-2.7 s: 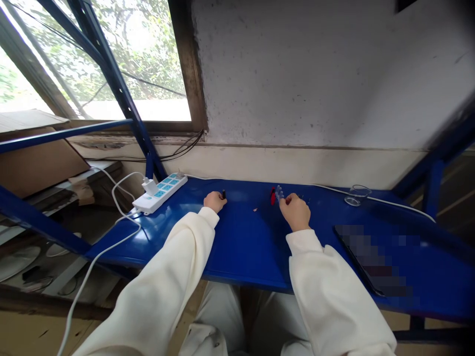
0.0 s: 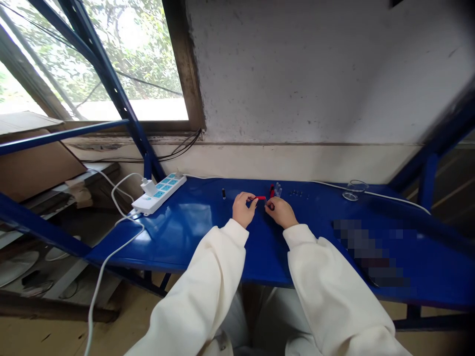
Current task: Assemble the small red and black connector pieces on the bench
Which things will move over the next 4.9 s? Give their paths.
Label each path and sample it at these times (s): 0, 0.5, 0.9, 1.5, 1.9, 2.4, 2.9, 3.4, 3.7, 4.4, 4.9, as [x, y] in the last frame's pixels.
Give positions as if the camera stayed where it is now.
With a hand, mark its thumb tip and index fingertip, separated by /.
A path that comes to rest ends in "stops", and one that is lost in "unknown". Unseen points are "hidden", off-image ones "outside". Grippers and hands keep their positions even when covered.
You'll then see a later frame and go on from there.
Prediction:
red-tipped pen-like piece: [259, 199] [263, 198] [263, 201] [262, 204] [260, 205] [232, 191] [228, 194] stops
left hand: [256, 199]/[255, 199] [261, 203]/[264, 192] [261, 204]/[265, 198] [260, 205]/[262, 205] [258, 205]/[258, 204] [230, 186]/[232, 187] [227, 187]/[228, 190] [226, 189]/[228, 190] [226, 190]/[227, 190] [267, 201]/[273, 186] [270, 197]/[273, 193]
right hand: [268, 206]/[268, 207] [267, 207]/[269, 207] [267, 205]/[268, 206] [267, 207]/[267, 208] [267, 208]/[267, 208] [265, 206]/[263, 207] [265, 207]/[263, 208] [265, 206]/[263, 208] [265, 206]/[264, 208] [281, 201]/[280, 203] [280, 200]/[280, 199]

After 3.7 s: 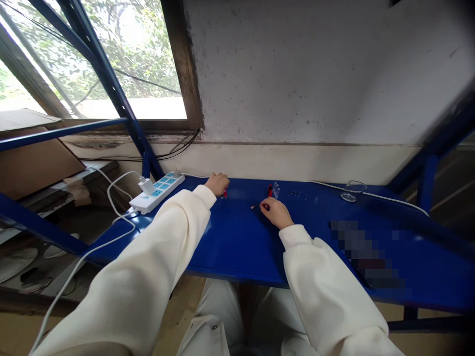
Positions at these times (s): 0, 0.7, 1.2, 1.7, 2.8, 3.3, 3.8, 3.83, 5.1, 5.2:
red-tipped pen-like piece: [269, 192] [269, 192] [270, 192] [257, 192] [254, 198] [260, 198] [258, 200] [258, 200] [246, 180] [241, 183]
clear plastic tube: [275, 192] [276, 193] [276, 193] [276, 192] [264, 202] [265, 201] [264, 202] [264, 202] hidden hidden
left hand: [224, 190]/[225, 189] [265, 201]/[270, 186] [267, 197]/[271, 193] [254, 194]/[254, 194] [251, 198]/[250, 198] [258, 206]/[261, 194] [256, 202]/[257, 201] [255, 203]/[257, 201] [244, 179]/[244, 178] [239, 180]/[239, 179]
right hand: [263, 206]/[261, 208] [279, 201]/[277, 203] [278, 200]/[278, 199] [276, 198]/[277, 199] [262, 204]/[264, 207] [263, 202]/[265, 205] [262, 203]/[260, 201] [262, 202]/[260, 201] [258, 202]/[258, 194] [258, 203]/[257, 195]

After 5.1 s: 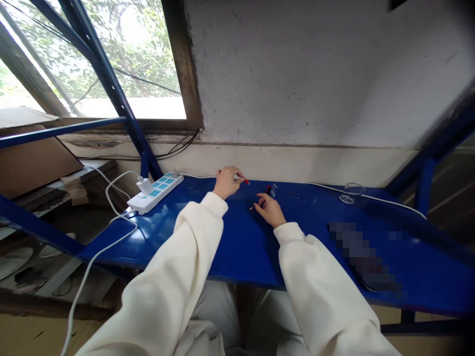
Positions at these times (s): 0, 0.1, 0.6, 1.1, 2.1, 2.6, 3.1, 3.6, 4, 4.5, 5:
red-tipped pen-like piece: [245, 181] [239, 184] [230, 193] stops
black-tipped pen-like piece: [267, 191] [267, 191] [267, 191] [267, 191] [267, 191] [267, 191] [268, 192] [261, 193] [253, 199] [253, 199] [247, 197]
clear plastic tube: hidden hidden hidden hidden hidden hidden hidden [273, 191] [273, 191] [273, 191] [259, 194]
left hand: [243, 180]/[243, 179] [238, 181]/[237, 180] [229, 190]/[229, 190] [228, 189]/[228, 189] [229, 188]/[232, 185] [264, 199]/[269, 185] [266, 194]/[270, 191] [260, 193]/[261, 194] [251, 200]/[250, 201] [251, 200]/[250, 201] [245, 197]/[243, 197]
right hand: [257, 204]/[256, 196] [257, 204]/[256, 196] [256, 205]/[255, 198] [256, 205]/[255, 198] [260, 204]/[258, 198] [268, 202]/[271, 196] [269, 203]/[271, 195] [266, 202]/[271, 195] [266, 200]/[271, 195] [266, 202]/[270, 195] [265, 194]/[263, 193]

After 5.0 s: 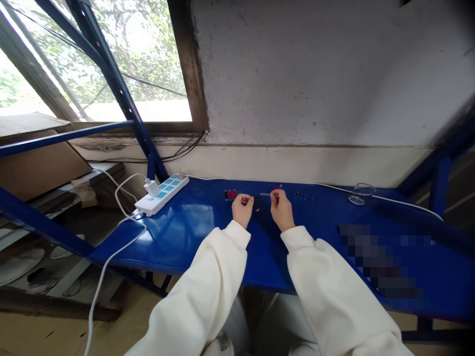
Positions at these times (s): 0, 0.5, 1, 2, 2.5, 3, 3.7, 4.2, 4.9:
black-tipped pen-like piece: [254, 198] [255, 194] [260, 194] [262, 200] [248, 189] [242, 193] stops
left hand: [252, 198]/[250, 199] [253, 198]/[251, 194] [260, 203]/[257, 190] [262, 203]/[263, 200] [248, 186]/[249, 188] [240, 190]/[242, 192] [237, 190]/[241, 191] [257, 188]/[262, 182] [272, 193]/[275, 188]
right hand: [272, 195]/[271, 194] [274, 194]/[273, 196] [266, 199]/[267, 193] [270, 203]/[263, 196] [266, 202]/[264, 193] [265, 203]/[262, 195] [265, 203]/[262, 195] [276, 203]/[278, 195] [278, 204]/[280, 195]

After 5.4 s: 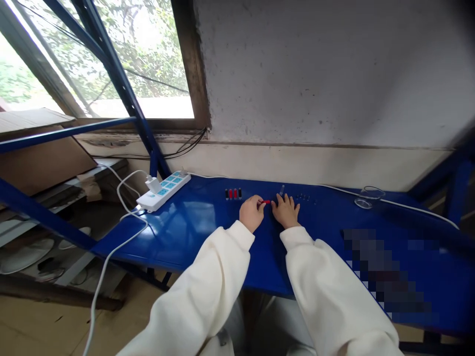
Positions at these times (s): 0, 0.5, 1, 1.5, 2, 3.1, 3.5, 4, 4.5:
red-tipped pen-like piece: [266, 203] [261, 204] [256, 199] [260, 199] [268, 198] [248, 191] stops
clear plastic tube: [282, 190] [282, 190] [269, 194] [270, 197] [271, 197] hidden hidden hidden hidden
left hand: [264, 203]/[264, 203] [259, 205]/[259, 204] [253, 201]/[252, 200] [257, 200]/[255, 199] [268, 194]/[269, 193] [242, 191]/[248, 191] [244, 191]/[248, 191] [242, 192]/[246, 198] [234, 196]/[238, 202]
right hand: [274, 202]/[278, 195] [273, 199]/[278, 194] [278, 193]/[277, 193] [273, 194]/[273, 197] [274, 195]/[271, 191] [271, 197]/[267, 191] [271, 197]/[267, 191] [274, 196]/[270, 202] [274, 199]/[270, 205]

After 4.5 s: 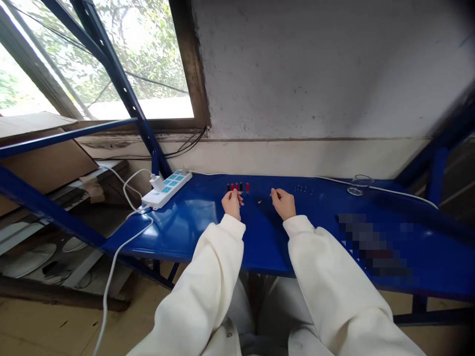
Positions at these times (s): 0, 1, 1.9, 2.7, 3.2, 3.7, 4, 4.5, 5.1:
red-tipped pen-like piece: [247, 187] [247, 187] [256, 193] [250, 191] [256, 200] [254, 198] [268, 187] [273, 182] [273, 182]
clear plastic tube: hidden hidden [264, 192] [270, 186] [257, 191] [251, 190] hidden hidden hidden
left hand: [236, 189]/[240, 194] [235, 187]/[240, 194] [258, 193]/[256, 192] [248, 187]/[248, 193] [258, 192]/[257, 194] [255, 192]/[254, 189] [251, 194]/[250, 193] [252, 197]/[254, 196] [252, 198]/[254, 196]
right hand: [273, 190]/[270, 196] [247, 191]/[249, 192] [270, 188]/[265, 195] [279, 184]/[275, 195] [258, 196]/[258, 199] [255, 202]/[255, 202] [266, 189]/[269, 191] [273, 185]/[274, 185] [273, 186]/[274, 185]

